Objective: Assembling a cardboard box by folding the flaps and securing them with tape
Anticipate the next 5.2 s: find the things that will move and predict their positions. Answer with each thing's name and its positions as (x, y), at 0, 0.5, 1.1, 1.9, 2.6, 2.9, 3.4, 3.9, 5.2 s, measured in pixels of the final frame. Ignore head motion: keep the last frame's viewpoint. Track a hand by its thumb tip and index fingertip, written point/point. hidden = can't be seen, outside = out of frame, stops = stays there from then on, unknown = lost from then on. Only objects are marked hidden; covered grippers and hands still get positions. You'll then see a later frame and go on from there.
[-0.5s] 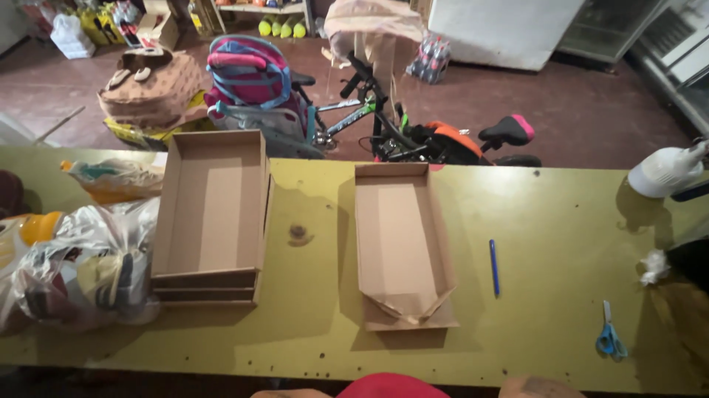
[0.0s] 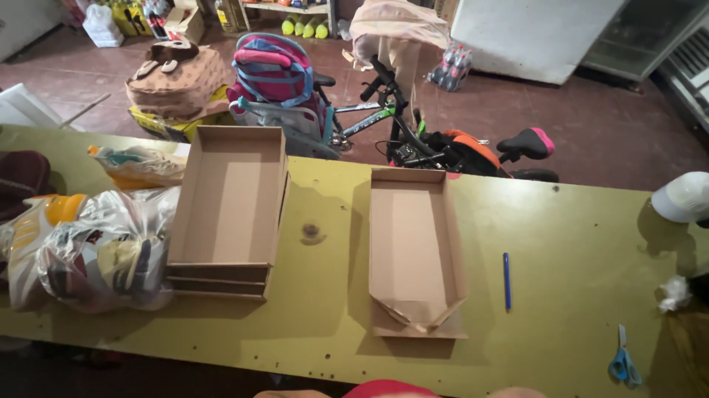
small roll of clear tape: hidden (484, 312) (456, 262) (482, 270) (488, 270) (444, 278) (426, 294) (422, 291) (485, 266)
blue-handled scissors: (624, 359) (624, 359) (624, 359) (624, 359) (609, 349) (572, 316) (456, 291) (443, 293) (504, 294)

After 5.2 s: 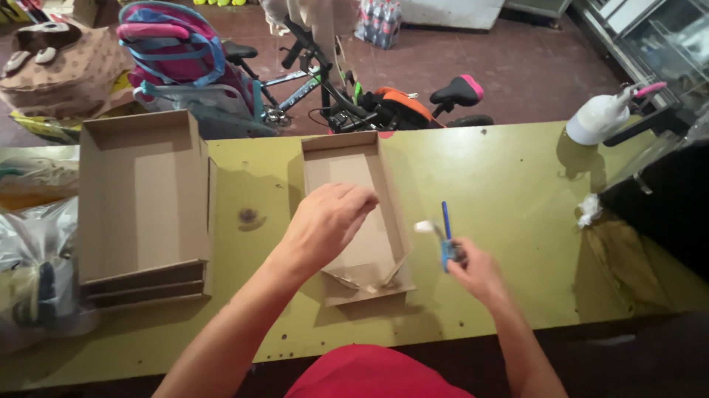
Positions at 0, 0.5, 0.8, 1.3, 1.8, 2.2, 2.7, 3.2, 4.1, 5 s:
small roll of clear tape: (424, 228) (477, 239) (487, 242) stops
blue-handled scissors: (448, 250) (491, 259) (501, 261) stops
strip of clear tape: (379, 221) (370, 231) (363, 238) (366, 251) (360, 258) (358, 249) (352, 245) (355, 247) (354, 251) (358, 266)
left hand: (373, 208)/(373, 199) (362, 224)/(365, 220) (352, 231)/(356, 225) (357, 241)/(364, 235) (339, 245)/(344, 237) (343, 261)/(342, 231) (359, 274)/(347, 240) (349, 271)/(346, 238) (347, 278)/(335, 241) (349, 273)/(355, 266)
right hand: (446, 265)/(448, 243) (487, 275)/(502, 266) (497, 273)/(514, 270) (440, 252)/(438, 242) (381, 276)/(377, 270) (380, 267)/(380, 252) (392, 270)/(380, 255) (385, 279)/(372, 258) (378, 266)/(381, 267) (357, 274)/(360, 270)

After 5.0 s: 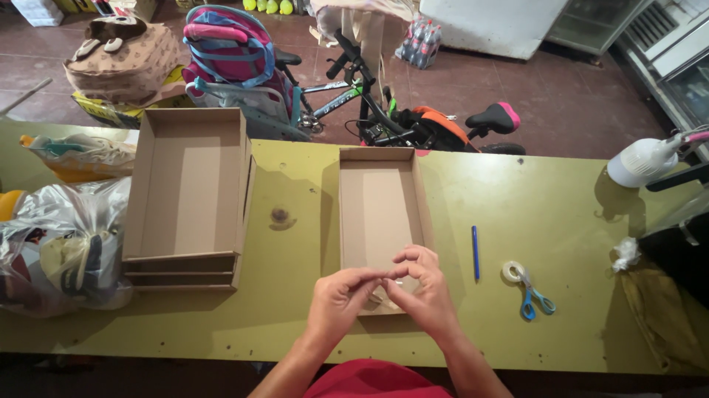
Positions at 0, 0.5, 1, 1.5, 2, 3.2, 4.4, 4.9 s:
left hand: (378, 281)/(384, 275) (353, 268)/(355, 260) (354, 294)/(352, 276) (374, 280)/(374, 262) (378, 276)/(379, 266) (377, 275)/(381, 268) (370, 278)/(372, 274) (389, 298)/(373, 274)
right hand: (384, 283)/(388, 280) (411, 283)/(418, 266) (412, 291)/(418, 289) (406, 279)/(405, 272) (406, 282)/(401, 274) (394, 274)/(394, 267) (395, 276)/(395, 274) (395, 275)/(394, 273)

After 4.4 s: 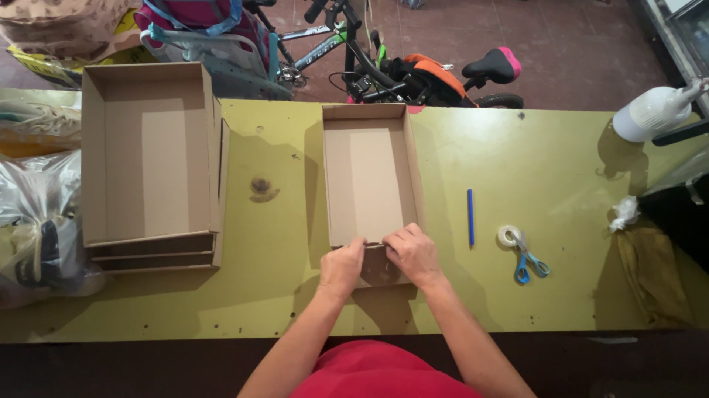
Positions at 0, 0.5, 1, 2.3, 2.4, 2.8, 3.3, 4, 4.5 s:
left hand: (362, 248)/(363, 244) (383, 268)/(364, 244) (387, 266)/(364, 252) (365, 242)/(364, 247) (365, 241)/(364, 246) (361, 244)/(366, 245) (360, 246)/(366, 246) (364, 249)/(366, 246) (366, 249)/(369, 239)
right hand: (388, 245)/(388, 244) (388, 245)/(387, 243) (387, 245)/(387, 243) (390, 242)/(388, 237) (390, 242)/(391, 238) (393, 243)/(391, 248) (390, 248)/(394, 249) (396, 276)/(395, 274) (394, 260)/(394, 257)

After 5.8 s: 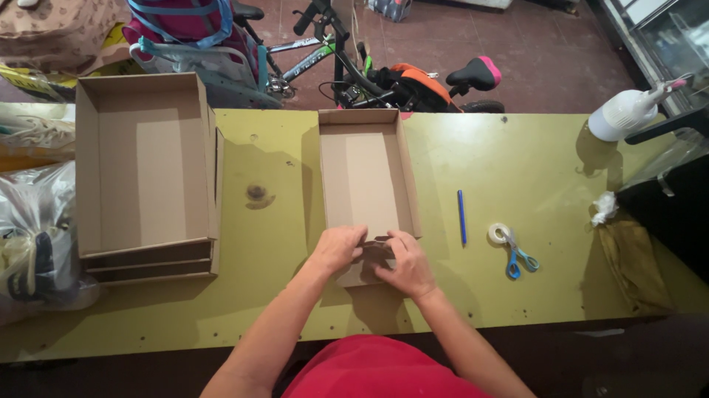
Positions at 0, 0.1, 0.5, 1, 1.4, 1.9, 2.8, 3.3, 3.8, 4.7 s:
right hand: (374, 265)/(385, 244) (376, 258)/(386, 246) (377, 249)/(380, 244) (380, 244)/(381, 238) (381, 239)/(377, 236) (377, 244)/(375, 233) (385, 243)/(371, 235) (385, 241)/(372, 237) (397, 252)/(387, 232) (388, 246)/(383, 234)

